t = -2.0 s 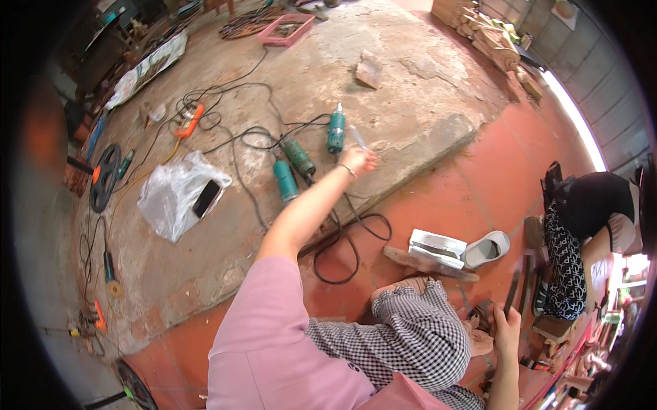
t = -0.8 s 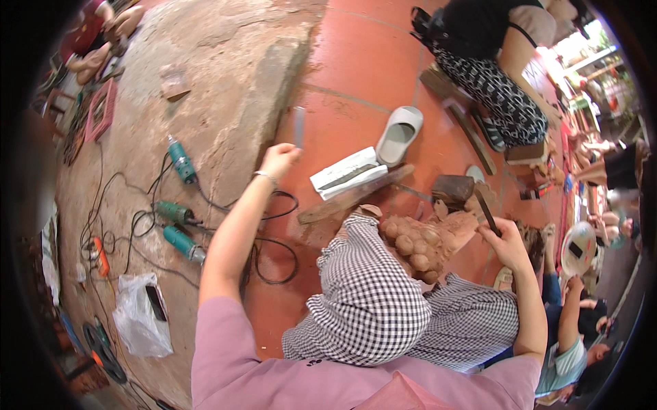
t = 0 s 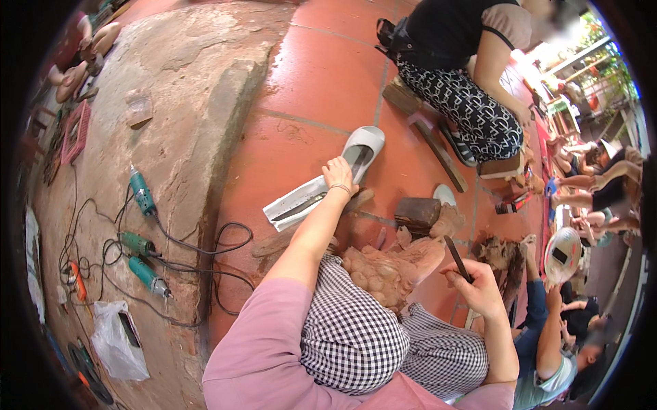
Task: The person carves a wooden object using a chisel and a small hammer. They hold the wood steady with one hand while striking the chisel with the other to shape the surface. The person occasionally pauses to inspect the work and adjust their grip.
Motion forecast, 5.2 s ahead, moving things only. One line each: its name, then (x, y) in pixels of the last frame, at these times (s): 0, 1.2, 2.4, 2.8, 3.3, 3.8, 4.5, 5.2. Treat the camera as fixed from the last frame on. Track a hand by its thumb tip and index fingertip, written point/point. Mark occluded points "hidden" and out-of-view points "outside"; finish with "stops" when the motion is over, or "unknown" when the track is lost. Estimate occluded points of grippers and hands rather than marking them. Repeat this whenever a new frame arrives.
long dark metal scraper blade: (458, 259) (490, 261) (478, 254) (471, 253) (476, 268) (489, 279) (485, 285) (503, 292)
short grey metal blade: (358, 162) (115, 184) hidden hidden hidden hidden hidden hidden
light grey slipper: (361, 152) (111, 187) (97, 165) stops
left hand: (356, 186)/(338, 158) (131, 191)/(115, 205) (132, 206)/(137, 211) (218, 279)/(223, 281) (295, 273)/(305, 263) (309, 260)/(317, 256) (327, 255)/(330, 251) (323, 256)/(326, 252)
right hand: (448, 276)/(444, 272) (484, 269)/(483, 270) (475, 265)/(474, 262) (471, 264)/(469, 270) (471, 279)/(469, 283) (480, 295)/(480, 288) (482, 301)/(479, 289) (494, 311)/(491, 296)

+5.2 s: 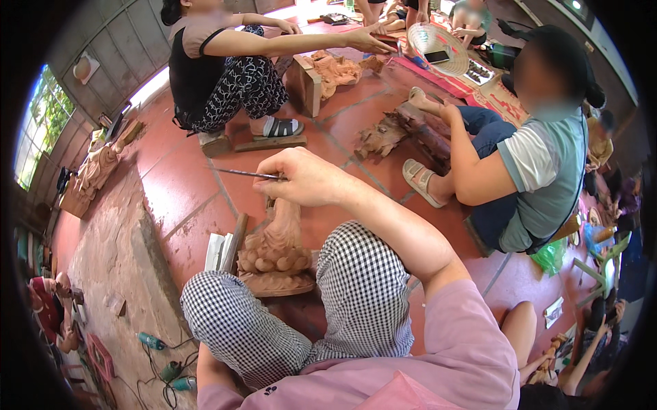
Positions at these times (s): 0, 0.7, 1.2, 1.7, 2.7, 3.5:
long dark metal scraper blade: (249, 174) (332, 179) (316, 202) (308, 207) (319, 224) (310, 249)
left hand: (248, 276)/(253, 273) (232, 278)/(234, 273) (276, 341)/(278, 334) (302, 323)/(305, 320) (300, 313)/(311, 305) (300, 315)/(309, 305)
right hand: (258, 189)/(261, 184) (325, 171)/(312, 191) (307, 199)/(303, 216) (298, 225)/(303, 227) (296, 237)/(300, 233) (286, 246)/(289, 241)

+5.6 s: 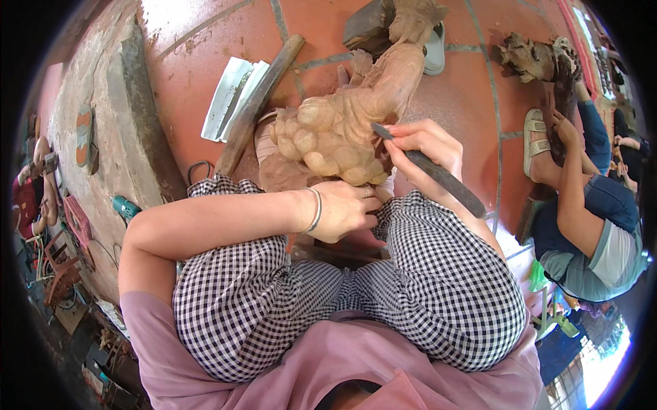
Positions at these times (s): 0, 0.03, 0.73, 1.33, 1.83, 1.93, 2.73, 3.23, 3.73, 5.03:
long dark metal scraper blade: (429, 170) (433, 173) (445, 152) (447, 150) (446, 151) (445, 153) (435, 162) (437, 135) (444, 112) (439, 126)
right hand: (393, 144)/(398, 142) (395, 145)/(400, 143) (396, 135)/(402, 132) (397, 139)/(401, 133) (398, 139)/(403, 135) (394, 139)/(400, 134) (383, 151)/(392, 146) (388, 141)/(393, 136) (395, 134)/(397, 128) (385, 139)/(393, 137)

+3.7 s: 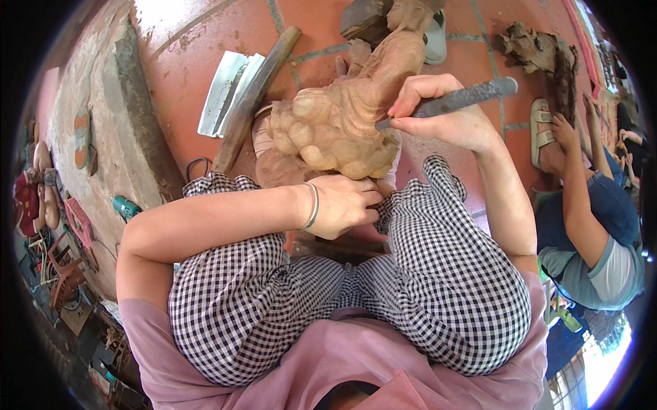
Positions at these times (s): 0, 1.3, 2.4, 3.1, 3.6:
long dark metal scraper blade: (448, 102) (443, 117) (298, 143) (355, 271) (391, 317)
carved wooden statue: (344, 112) (343, 111) (391, 100) stops
dark mug with white interior: hidden (494, 37) (494, 37) (492, 60) (504, 70)
left hand: (345, 228)/(363, 216) (343, 229)/(363, 216) (432, 296)/(458, 282) (397, 400)/(438, 391) (393, 400)/(423, 398)
right hand: (397, 126)/(399, 119) (387, 131)/(395, 129) (502, 48)/(494, 38) (499, 62)/(489, 51) (492, 87)/(490, 89)

